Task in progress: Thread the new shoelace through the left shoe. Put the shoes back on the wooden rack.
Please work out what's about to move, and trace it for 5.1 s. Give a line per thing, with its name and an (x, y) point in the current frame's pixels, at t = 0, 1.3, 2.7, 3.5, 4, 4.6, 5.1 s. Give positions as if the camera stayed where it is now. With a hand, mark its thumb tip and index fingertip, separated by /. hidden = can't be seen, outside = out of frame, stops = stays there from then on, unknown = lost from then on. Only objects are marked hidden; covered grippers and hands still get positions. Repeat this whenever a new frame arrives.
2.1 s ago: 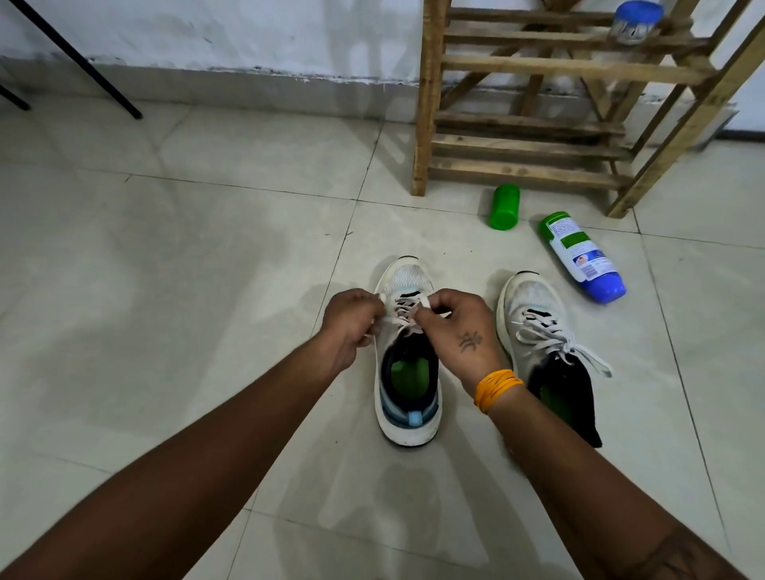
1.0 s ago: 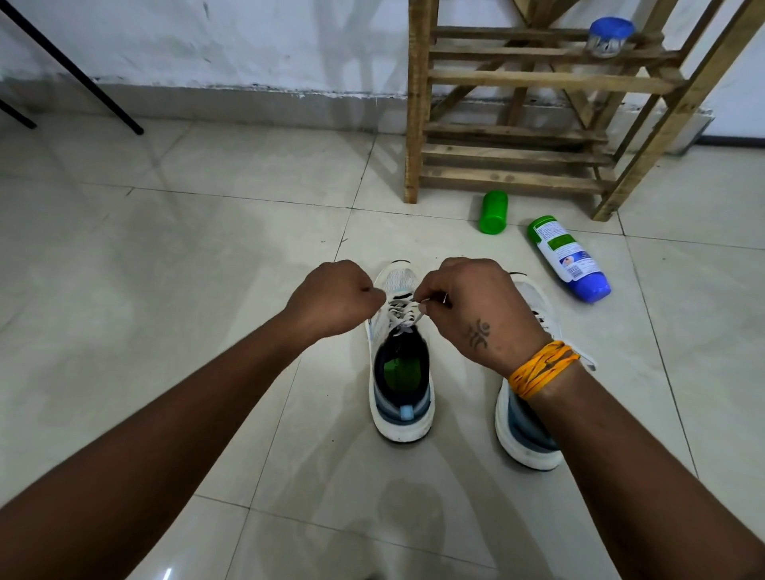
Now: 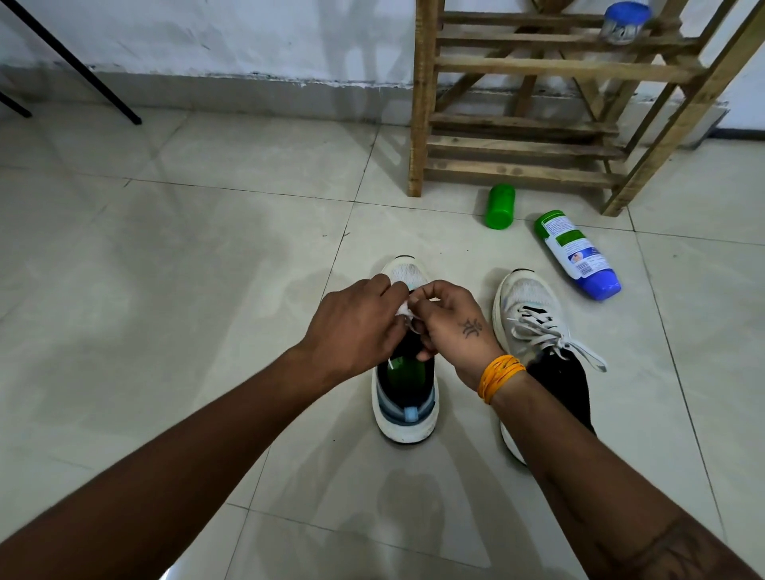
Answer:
white sneaker: (405, 356) (405, 356) (410, 349) (425, 188) outside outside outside
white sneaker: (544, 359) (544, 359) (538, 366) (576, 172) outside outside outside
white shoelace: (408, 313) (407, 326) (414, 319) (435, 116) outside outside outside
left hand: (397, 318)/(396, 305) (368, 328)/(367, 330) (389, 356)/(374, 369) (389, 164)/(379, 172) outside outside outside
right hand: (416, 299)/(411, 306) (458, 342)/(455, 348) (571, 371)/(575, 374) (658, 169)/(658, 168) outside outside outside

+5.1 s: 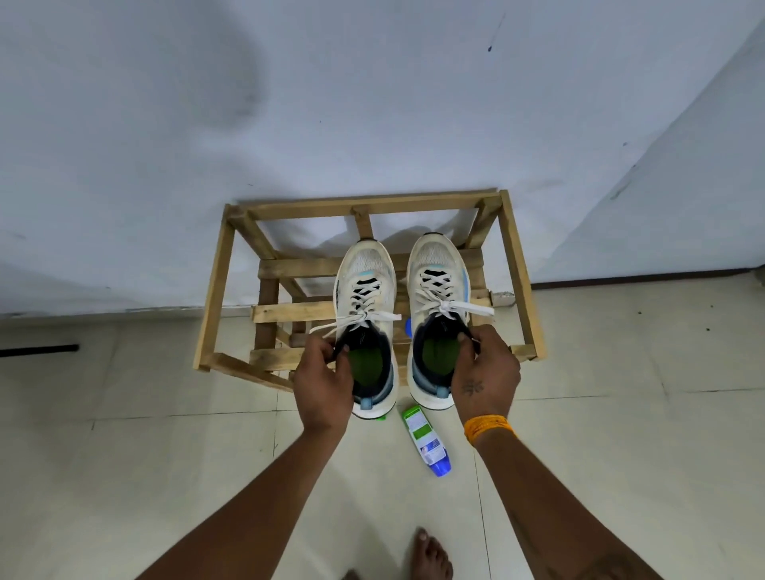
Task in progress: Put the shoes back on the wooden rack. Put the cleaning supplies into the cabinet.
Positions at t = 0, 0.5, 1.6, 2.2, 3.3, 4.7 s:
small green container: (376, 408) (376, 408) (376, 408) (381, 400) (184, 547) outside
Nycil bottle with blue cap: (426, 440) (426, 440) (426, 440) (424, 430) outside outside
left hand: (342, 350)/(334, 356) (356, 355)/(331, 345) (381, 438)/(379, 438) (393, 407)/(376, 406) (188, 563)/(177, 544) outside
right hand: (468, 335)/(465, 336) (468, 354)/(476, 344) (422, 469)/(429, 461) (426, 464)/(436, 440) outside/(255, 534) outside

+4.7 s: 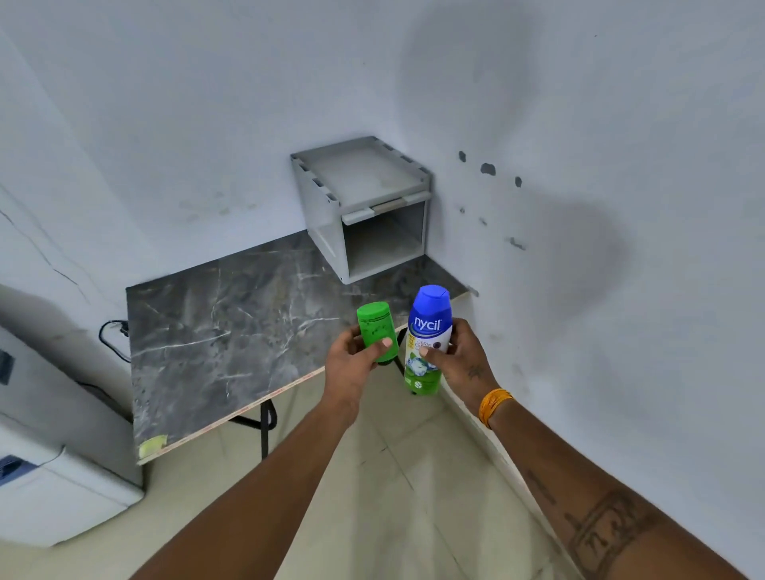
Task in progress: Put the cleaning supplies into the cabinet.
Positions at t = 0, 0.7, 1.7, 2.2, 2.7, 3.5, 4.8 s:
small green container: (378, 331) (381, 255) (371, 245) (371, 238) (379, 230) (379, 230) hidden
Nycil bottle with blue cap: (427, 340) (405, 255) (388, 235) (389, 232) (395, 224) hidden hidden
ribbed plastic cabinet door: (386, 207) (386, 207) (386, 207) (386, 207) (386, 207) (395, 204) (399, 242)
left hand: (389, 342)/(375, 327) (390, 263)/(377, 255) (380, 253)/(366, 250) (379, 246)/(367, 246) (386, 249)/(374, 238) (362, 200)/(363, 200) (361, 213)/(361, 198)
right hand: (420, 347)/(433, 323) (403, 258)/(406, 247) (389, 253)/(389, 243) (389, 241)/(393, 240) (397, 239)/(398, 236) (393, 223)/(386, 206) (407, 271)/(408, 266)

